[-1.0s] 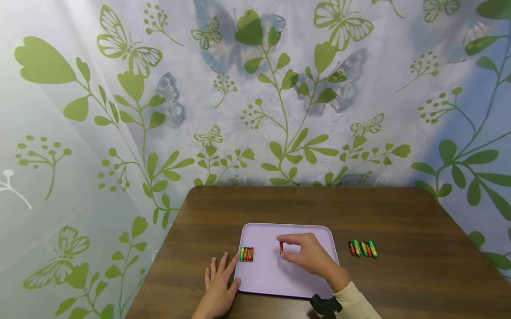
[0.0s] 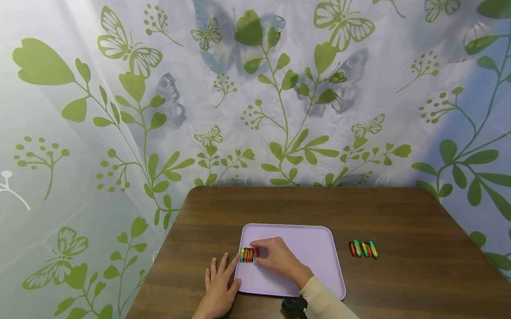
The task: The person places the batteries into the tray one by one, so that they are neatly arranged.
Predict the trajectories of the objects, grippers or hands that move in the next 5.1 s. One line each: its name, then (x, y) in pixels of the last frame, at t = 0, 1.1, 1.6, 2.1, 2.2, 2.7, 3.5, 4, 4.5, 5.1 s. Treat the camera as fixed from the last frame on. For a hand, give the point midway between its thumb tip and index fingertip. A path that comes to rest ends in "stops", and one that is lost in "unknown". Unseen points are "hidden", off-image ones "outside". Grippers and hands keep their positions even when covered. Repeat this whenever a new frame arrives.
green and yellow battery: (374, 250) (374, 250) (374, 250) (374, 250) (374, 250) (374, 250) (378, 250) (356, 244) (320, 241) (296, 245)
right hand: (256, 254) (282, 250) (317, 247) (357, 247) (363, 248) (378, 248) (377, 250) (356, 244) (321, 243) (297, 247)

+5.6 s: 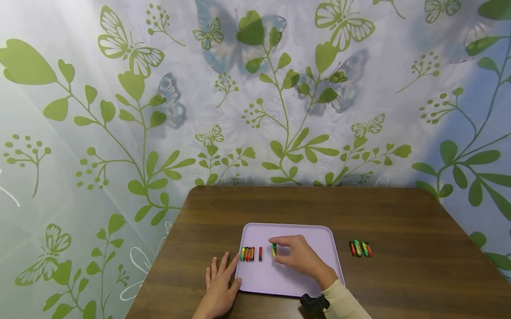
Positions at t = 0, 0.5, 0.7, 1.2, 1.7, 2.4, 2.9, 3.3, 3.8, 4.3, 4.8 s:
green and yellow battery: (275, 251) (263, 253) stops
right hand: (276, 252) (264, 253) (261, 254) (258, 254) (260, 254) (277, 250) (302, 247) (331, 243) (364, 249) (370, 250) (371, 250)

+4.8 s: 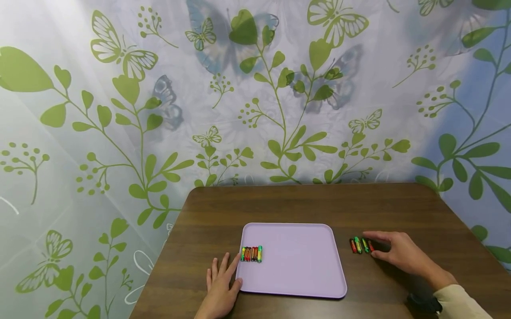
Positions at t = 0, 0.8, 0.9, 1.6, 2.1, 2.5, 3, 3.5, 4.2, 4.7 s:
red and black battery: (371, 246) (358, 244) (351, 242) (312, 244) (287, 247) (272, 251) (263, 253) stops
right hand: (371, 247) (358, 244) (352, 243) (314, 245) (290, 249) (273, 252) (263, 253) (263, 252) (285, 247) (315, 242)

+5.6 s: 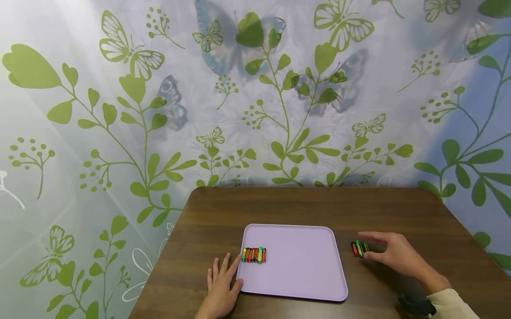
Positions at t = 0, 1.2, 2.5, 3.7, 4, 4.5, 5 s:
green and yellow battery: (366, 248) (360, 246) (285, 246) (267, 254) stops
right hand: (364, 247) (360, 246) (287, 247) (267, 256) (275, 252) (296, 248) (320, 246)

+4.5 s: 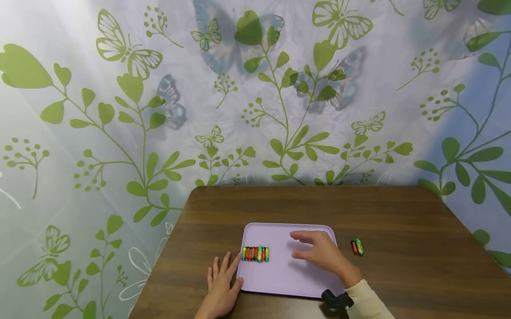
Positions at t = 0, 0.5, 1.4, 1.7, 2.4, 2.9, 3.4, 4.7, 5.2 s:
green and yellow battery: (359, 247) (359, 247) (359, 247) (359, 247) (360, 245) (360, 242) (344, 243) (291, 249) (276, 253)
right hand: (295, 247) (319, 244) (363, 244) (365, 245) (361, 246) (361, 244) (346, 244) (293, 251) (277, 255)

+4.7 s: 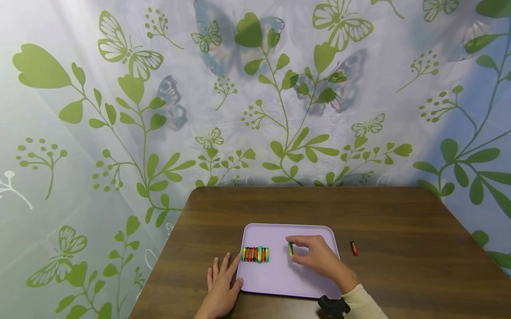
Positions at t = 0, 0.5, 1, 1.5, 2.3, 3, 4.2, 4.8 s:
green and yellow battery: (291, 249) (276, 254) (271, 255) stops
red and black battery: (354, 249) (354, 249) (354, 249) (354, 249) (354, 249) (354, 250) (295, 246) (278, 252)
right hand: (293, 251) (277, 255) (271, 256) (284, 250) (341, 243) (354, 248) (298, 247) (279, 253)

